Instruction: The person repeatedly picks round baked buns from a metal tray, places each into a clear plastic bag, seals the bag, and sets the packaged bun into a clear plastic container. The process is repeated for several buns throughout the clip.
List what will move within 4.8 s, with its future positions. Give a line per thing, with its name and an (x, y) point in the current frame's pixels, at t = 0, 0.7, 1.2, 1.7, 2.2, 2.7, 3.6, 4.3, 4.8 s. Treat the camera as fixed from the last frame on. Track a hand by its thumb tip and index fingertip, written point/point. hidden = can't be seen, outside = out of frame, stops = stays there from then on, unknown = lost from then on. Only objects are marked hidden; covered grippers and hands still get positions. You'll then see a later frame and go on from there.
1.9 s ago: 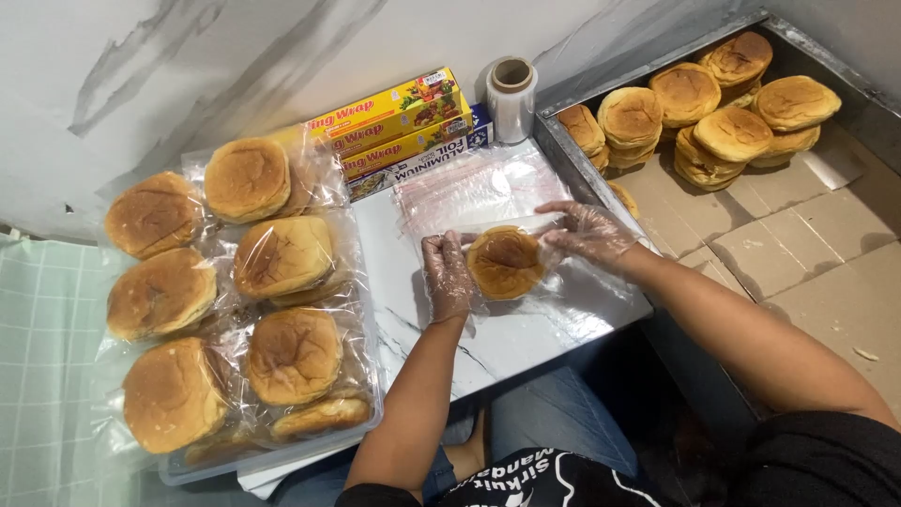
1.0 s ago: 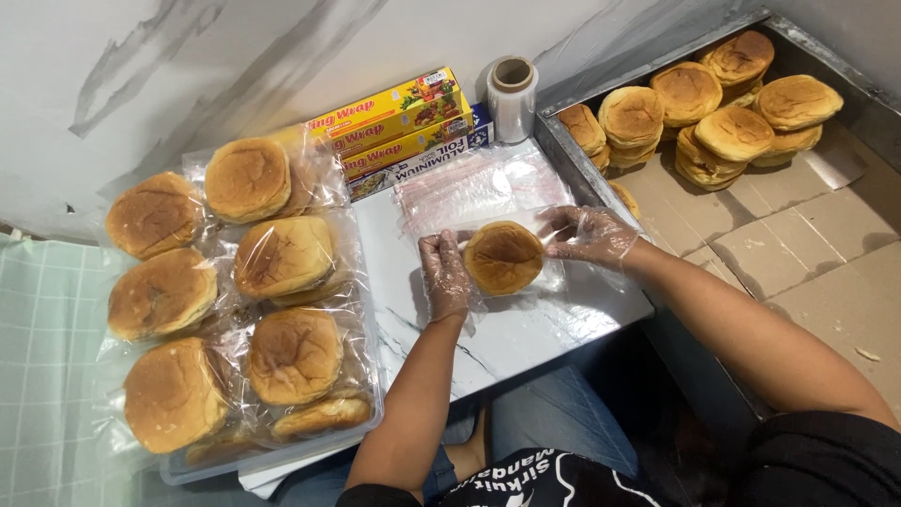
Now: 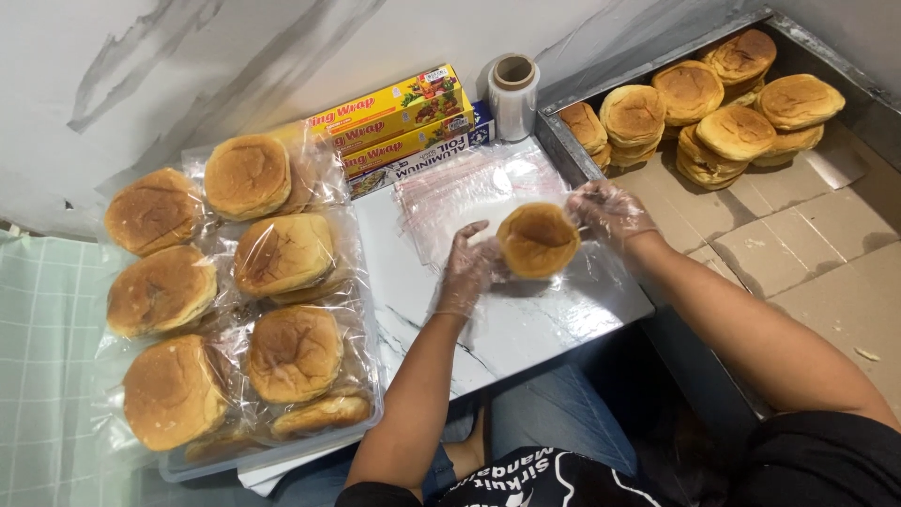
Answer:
round bun in a clear plastic bag: (538, 241) (543, 262) (551, 264) (316, 396) (282, 353) stops
left hand: (494, 242)/(480, 223) (512, 256)/(485, 214) (526, 274)/(510, 244) (285, 411)/(276, 364) (266, 344)/(166, 316) (308, 409)/(246, 378) (511, 269)/(481, 228) (498, 267)/(481, 233) (499, 265)/(480, 236)
right hand: (569, 200)/(572, 198) (556, 215)/(560, 205) (577, 194)/(565, 193) (581, 195)/(565, 208) (575, 200)/(566, 212) (573, 203)/(567, 215) (548, 227)/(551, 227) (505, 265)/(495, 244) (509, 264)/(502, 249)

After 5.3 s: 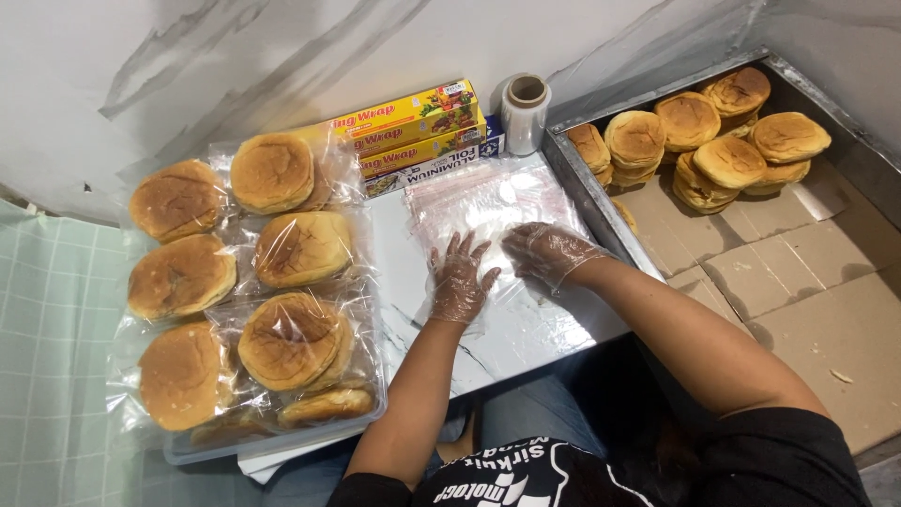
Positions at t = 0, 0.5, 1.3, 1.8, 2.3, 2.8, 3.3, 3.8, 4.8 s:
clear plastic bag: (498, 239) (498, 239) (501, 249) (509, 249) (507, 240) (512, 252) (515, 255) (518, 268) (521, 274)
left hand: (499, 270)/(488, 245) (496, 270)/(487, 245) (488, 252)/(487, 247) (503, 258)/(502, 255) (475, 240)/(441, 217) (481, 244)/(472, 231) (485, 245)/(475, 228) (485, 251)/(486, 238) (478, 249)/(482, 266)
right hand: (521, 282)/(504, 248) (510, 229)/(508, 245) (521, 225)/(523, 206) (537, 226)/(543, 195) (547, 245)/(526, 190) (542, 244)/(520, 204) (541, 224)/(539, 201) (536, 230)/(531, 218) (533, 230)/(538, 228)

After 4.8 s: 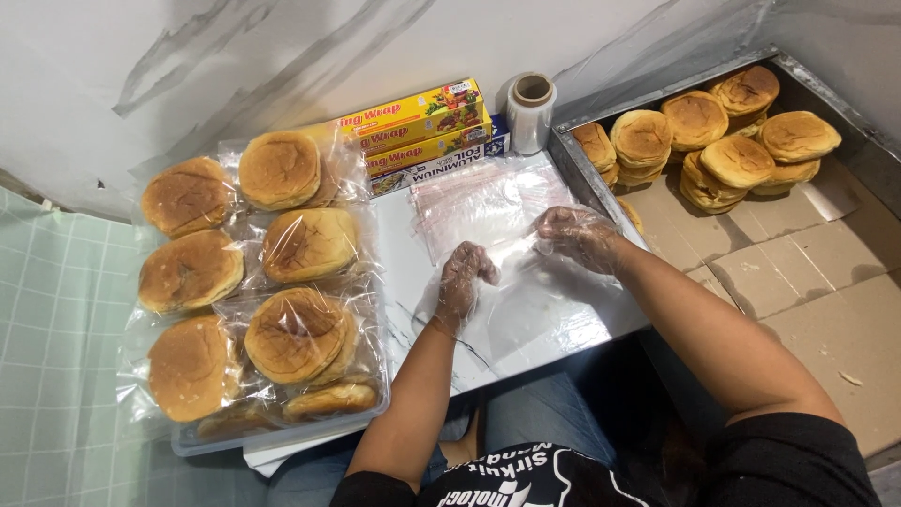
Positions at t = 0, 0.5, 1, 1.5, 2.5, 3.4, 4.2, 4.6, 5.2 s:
round golden bun: (631, 215) (631, 215) (631, 215) (633, 212) (657, 156) (538, 209) (546, 211) (534, 248) (534, 303)
clear plastic bag: (522, 270) (521, 267) (524, 274) (529, 278) (529, 284) (531, 292) (534, 296) stops
left hand: (480, 246)/(484, 263) (471, 240)/(480, 247) (488, 240)/(492, 246) (481, 241)/(489, 252) (491, 249)/(494, 257) (501, 256)/(504, 257) stops
right hand: (535, 227)/(540, 225) (541, 228)/(541, 230) (546, 219)/(541, 236) (634, 192)/(653, 184) (651, 152)/(681, 129) (572, 215)/(553, 181) (555, 196)/(549, 202) (539, 242)/(528, 214) (528, 284)/(510, 274)

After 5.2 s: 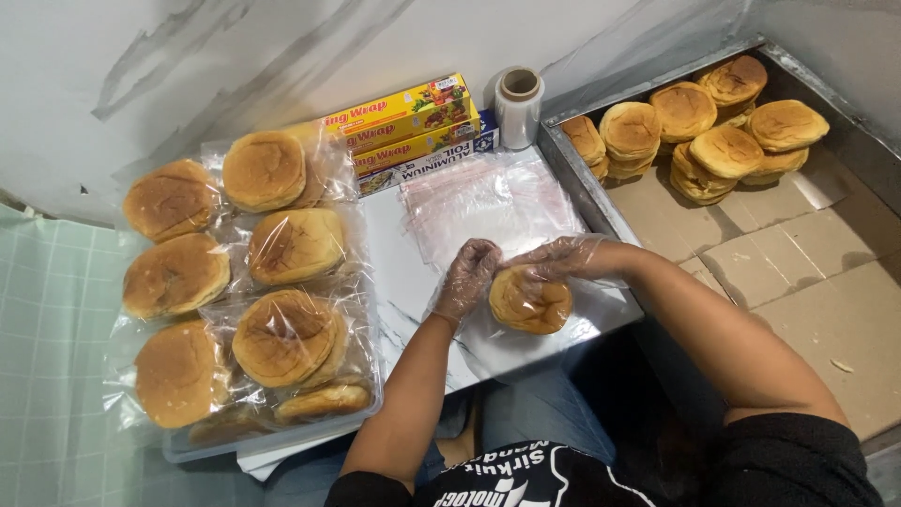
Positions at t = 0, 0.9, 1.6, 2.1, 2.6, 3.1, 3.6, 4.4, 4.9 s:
round golden bun: (531, 297) (496, 258) (498, 249) (504, 261) (504, 269) (531, 253) (510, 255) (495, 251) (500, 254)
clear plastic bag: (529, 294) (503, 265) (503, 259) (504, 261) (504, 265) (530, 253) (515, 250) (498, 249) (500, 253)
left hand: (499, 249)/(496, 250) (446, 237)/(447, 235) (445, 237)/(447, 239) (447, 241)/(450, 241) (447, 247)/(450, 244) (511, 269)/(481, 221) (470, 233)/(483, 224) (452, 229)/(469, 215) (461, 228)/(470, 225)
right hand: (524, 278)/(506, 268) (524, 226)/(526, 222) (523, 227)/(528, 224) (526, 230)/(536, 227) (542, 220)/(541, 224) (581, 186)/(578, 188) (576, 186)/(565, 158) (515, 210)/(513, 211) (527, 211)/(522, 213)

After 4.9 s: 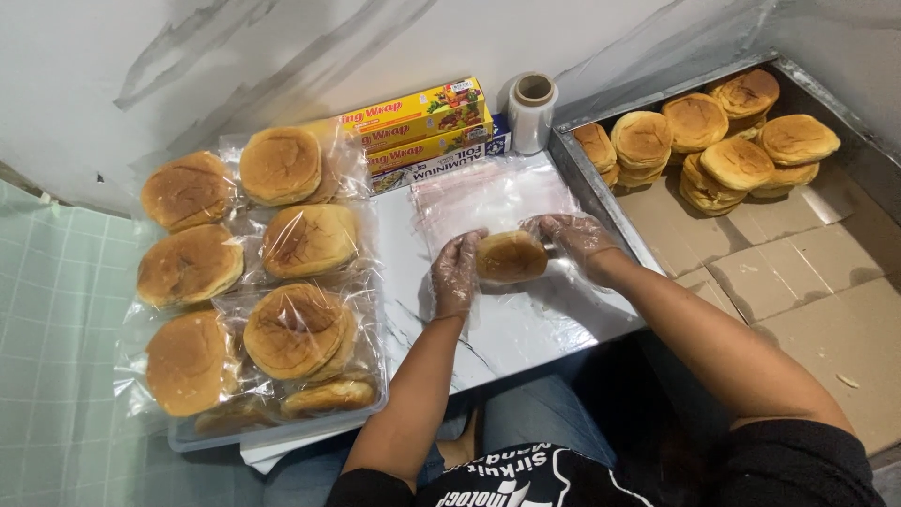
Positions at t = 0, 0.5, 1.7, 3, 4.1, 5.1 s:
left hand: (474, 230)/(482, 228) (469, 232)/(478, 228) (488, 244)/(482, 242) (477, 243)/(470, 262) (479, 256)/(473, 267) (512, 270)/(504, 259)
right hand: (540, 215)/(535, 217) (528, 215)/(529, 223) (541, 213)/(543, 219) (552, 219)/(563, 230) (517, 281)/(503, 247) (517, 256)/(509, 244)

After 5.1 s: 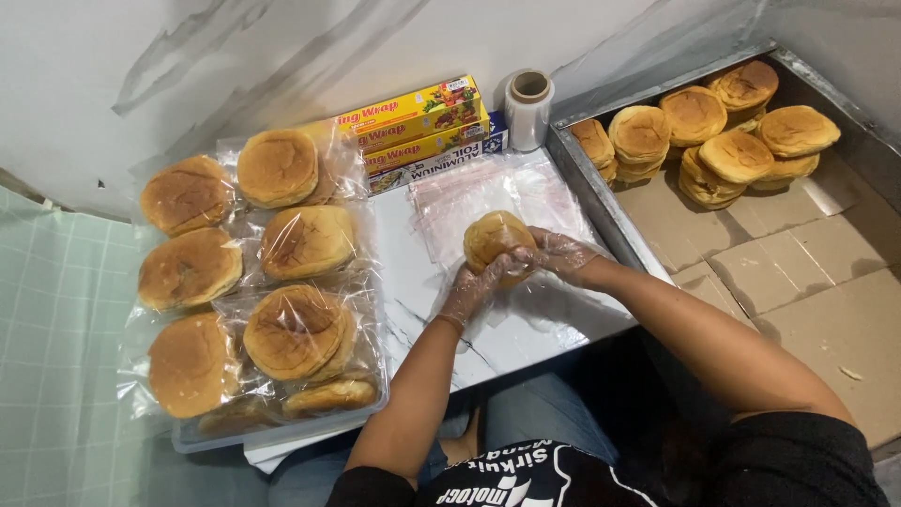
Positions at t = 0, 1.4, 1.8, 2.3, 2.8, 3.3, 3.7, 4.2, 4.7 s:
round golden bun: (498, 245) (487, 239) (497, 245) (458, 399) outside (147, 188) (163, 190) (165, 214) (165, 214)
clear plastic bag: (500, 245) (489, 239) (498, 243) (461, 397) (4, 261) (151, 191) (163, 193) (167, 212) (167, 212)
left hand: (511, 266)/(504, 255) (492, 245)/(482, 239) (507, 246)/(486, 234) (463, 414)/(463, 361) outside/(1, 282) (153, 200)/(157, 199) (189, 202)/(182, 200) (216, 356)/(159, 278) (524, 259)/(525, 231)
right hand: (516, 251)/(508, 240) (527, 284)/(534, 281) (544, 209)/(538, 242) (553, 209)/(544, 238) (544, 213)/(540, 238) (542, 204)/(539, 238) (541, 204)/(541, 239) (535, 223)/(537, 237) (549, 202)/(550, 228)

